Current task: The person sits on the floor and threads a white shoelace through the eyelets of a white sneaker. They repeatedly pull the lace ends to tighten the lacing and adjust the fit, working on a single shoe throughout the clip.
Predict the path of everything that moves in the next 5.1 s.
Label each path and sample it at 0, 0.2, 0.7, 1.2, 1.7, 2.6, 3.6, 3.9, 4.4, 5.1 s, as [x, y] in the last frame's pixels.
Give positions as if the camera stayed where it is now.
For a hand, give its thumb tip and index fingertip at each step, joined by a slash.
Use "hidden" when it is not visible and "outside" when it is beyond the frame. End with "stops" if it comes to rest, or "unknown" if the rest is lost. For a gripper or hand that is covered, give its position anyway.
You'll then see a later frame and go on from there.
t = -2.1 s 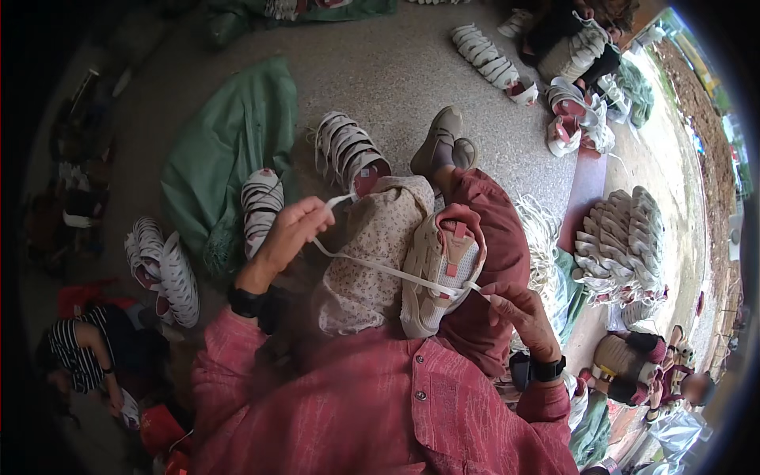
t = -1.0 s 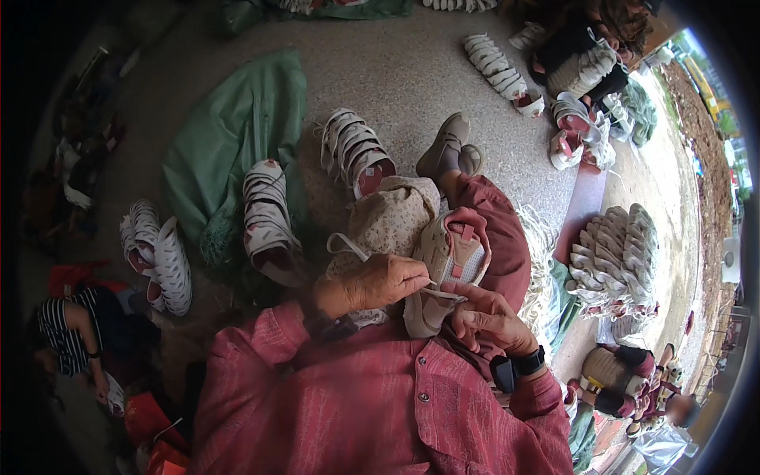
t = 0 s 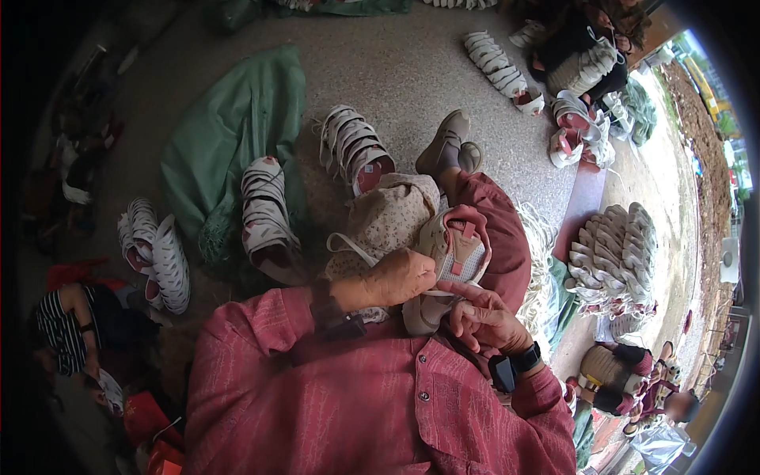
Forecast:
white and pink sneaker: [446, 268] [447, 269] [445, 269] [449, 270] [445, 269] [445, 262] [453, 266] [453, 266] [453, 266] [462, 271]
white shoelace: [432, 291] [433, 291] [436, 288] [461, 286] [466, 279] [497, 271] [515, 303] [501, 289] [479, 283] [465, 280]
left hand: [431, 278]/[421, 279] [428, 280]/[424, 270] [432, 281]/[441, 266] [428, 299]/[441, 278] [424, 303]/[424, 291] [470, 311]/[490, 295] [526, 308]/[520, 289] [489, 349]/[505, 330] [466, 368]/[496, 363] [440, 271]/[450, 262]
right hand: [469, 306]/[443, 285] [463, 309]/[443, 287] [450, 282]/[448, 271] [498, 251]/[496, 247] [598, 228]/[599, 232] [668, 303]/[669, 288] [696, 409]/[697, 409] [704, 327]/[707, 320] [638, 315]/[640, 307] [500, 281]/[499, 277]

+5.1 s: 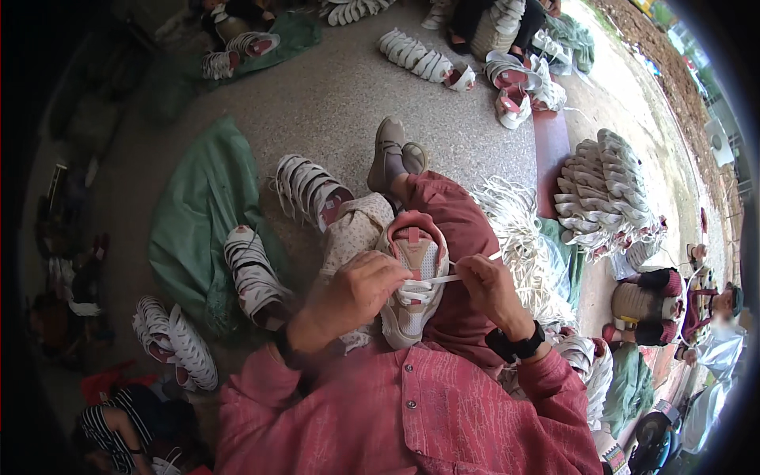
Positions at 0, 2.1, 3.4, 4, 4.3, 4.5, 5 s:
white shoelace: [425, 283] [431, 294] [400, 277] [415, 280] [415, 281] [411, 285] [409, 284]
left hand: [395, 283]/[400, 272] [431, 282]/[436, 274] [268, 226]/[265, 217] [410, 271]/[399, 252] [412, 282]/[398, 265] [420, 264]/[412, 256] [413, 233]/[404, 225]
right hand: [467, 269]/[465, 266] [448, 289]/[443, 267] [448, 278]/[444, 266] [443, 292]/[446, 284] [446, 293]/[449, 286] [461, 275]/[443, 257] [448, 272]/[441, 255]

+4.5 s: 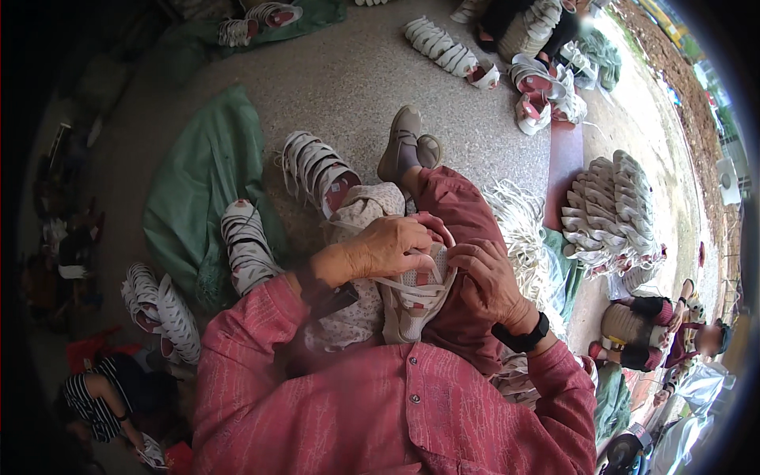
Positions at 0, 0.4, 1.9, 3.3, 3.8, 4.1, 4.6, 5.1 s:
white shoelace: [418, 287] [416, 287] [399, 288] [405, 293] [407, 294] [430, 280] [445, 266] [447, 268]
left hand: [430, 267]/[422, 257] [427, 235]/[419, 225] [366, 269]/[367, 274] [399, 285]/[406, 266] [400, 287]/[398, 273] [409, 303]/[410, 287] [403, 304]/[399, 293] [420, 287]/[433, 264]
right hand: [470, 283]/[455, 263] [457, 279]/[452, 260] [442, 290]/[438, 285] [426, 280]/[421, 271] [416, 281]/[406, 275] [502, 233]/[498, 229] [627, 205]/[627, 202] [669, 216]/[665, 201]

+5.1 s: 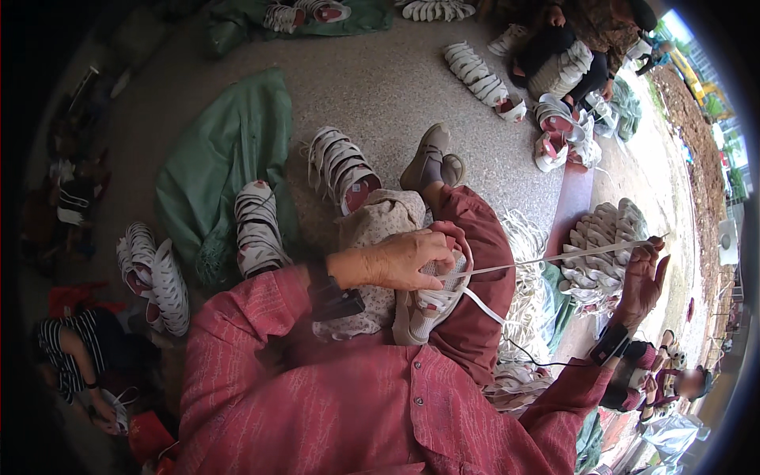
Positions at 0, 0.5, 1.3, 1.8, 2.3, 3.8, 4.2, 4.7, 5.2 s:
white shoelace: [463, 274] [438, 294] [428, 286] [442, 290] [440, 292] [433, 282] [437, 284] [461, 283] [450, 286]
left hand: [435, 288]/[449, 269] [423, 250]/[413, 286] [151, 195]/[159, 189] [424, 278]/[425, 275] [432, 276]/[431, 275] [430, 276]/[427, 273] [433, 276]/[429, 271] [444, 242]/[442, 236] [448, 256]/[447, 253]
right hand: [663, 255]/[660, 242] [611, 246]/[599, 235] [616, 314]/[607, 328] [606, 325]/[610, 307] [493, 293]/[481, 291] [448, 289]/[449, 278] [450, 301]/[446, 287] [622, 280]/[620, 280] [513, 280]/[511, 273]

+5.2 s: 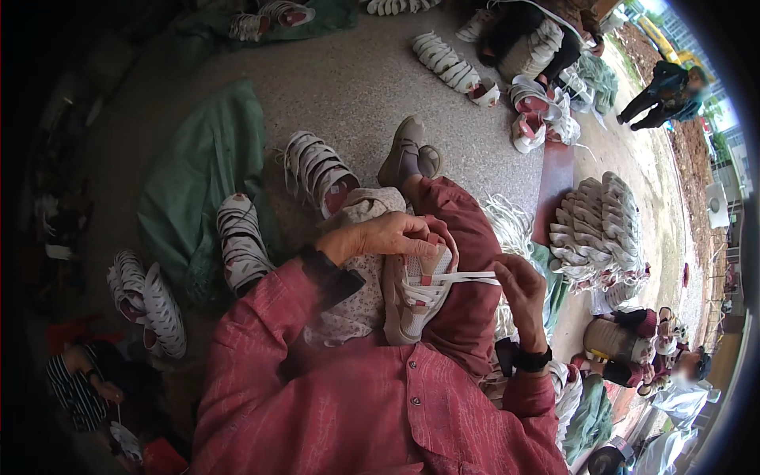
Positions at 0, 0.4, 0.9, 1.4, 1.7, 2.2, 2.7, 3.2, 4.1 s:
white shoelace: [439, 280] [423, 291] [432, 283] [427, 287] [426, 287] [424, 288] [424, 288] [424, 287] [413, 276]
left hand: [433, 252]/[432, 248] [438, 254]/[431, 248] [419, 273]/[433, 247] [416, 283]/[436, 249] [420, 286]/[438, 253] [414, 287]/[432, 252] [412, 281]/[431, 253] [409, 283]/[411, 272] [179, 209]/[178, 206]
right hand: [502, 269]/[500, 261] [438, 281]/[449, 275] [481, 275]/[474, 255] [449, 292]/[448, 282] [442, 291]/[442, 285] [439, 295]/[434, 284] [432, 288]/[440, 284] [436, 287]/[437, 282] [500, 282]/[499, 275]

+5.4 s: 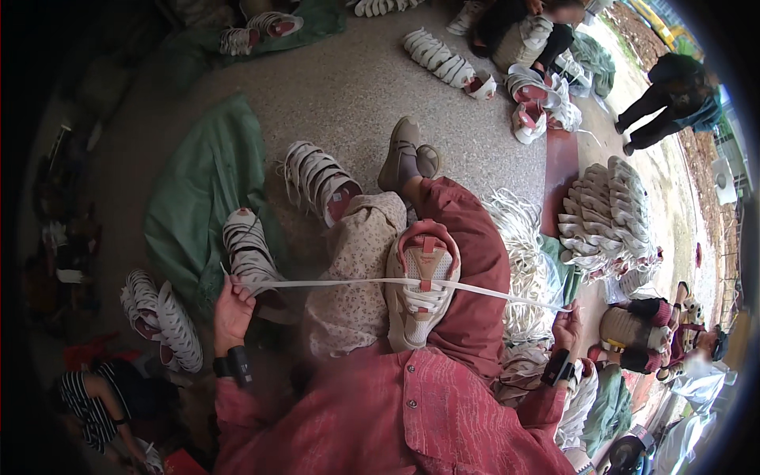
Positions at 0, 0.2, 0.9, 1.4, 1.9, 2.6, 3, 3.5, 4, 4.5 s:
white shoelace: [419, 283] [414, 281] [432, 288] [433, 290] [433, 293] [435, 275] [422, 279] stops
left hand: [225, 279]/[235, 278] [271, 273]/[269, 267] [437, 278]/[436, 271] [438, 281]/[439, 275] [439, 281]/[440, 274] [326, 123]/[319, 123] [335, 244]/[335, 238] [430, 259]/[431, 248] [424, 275]/[414, 257] [433, 238]/[427, 225]
right hand: [574, 299]/[572, 296] [564, 284]/[560, 280] [454, 291]/[451, 298] [454, 285]/[453, 278] [455, 288]/[452, 287] [466, 267]/[454, 268] [467, 279]/[462, 267] [459, 297]/[451, 283] [453, 291]/[458, 283] [457, 264]/[448, 256]

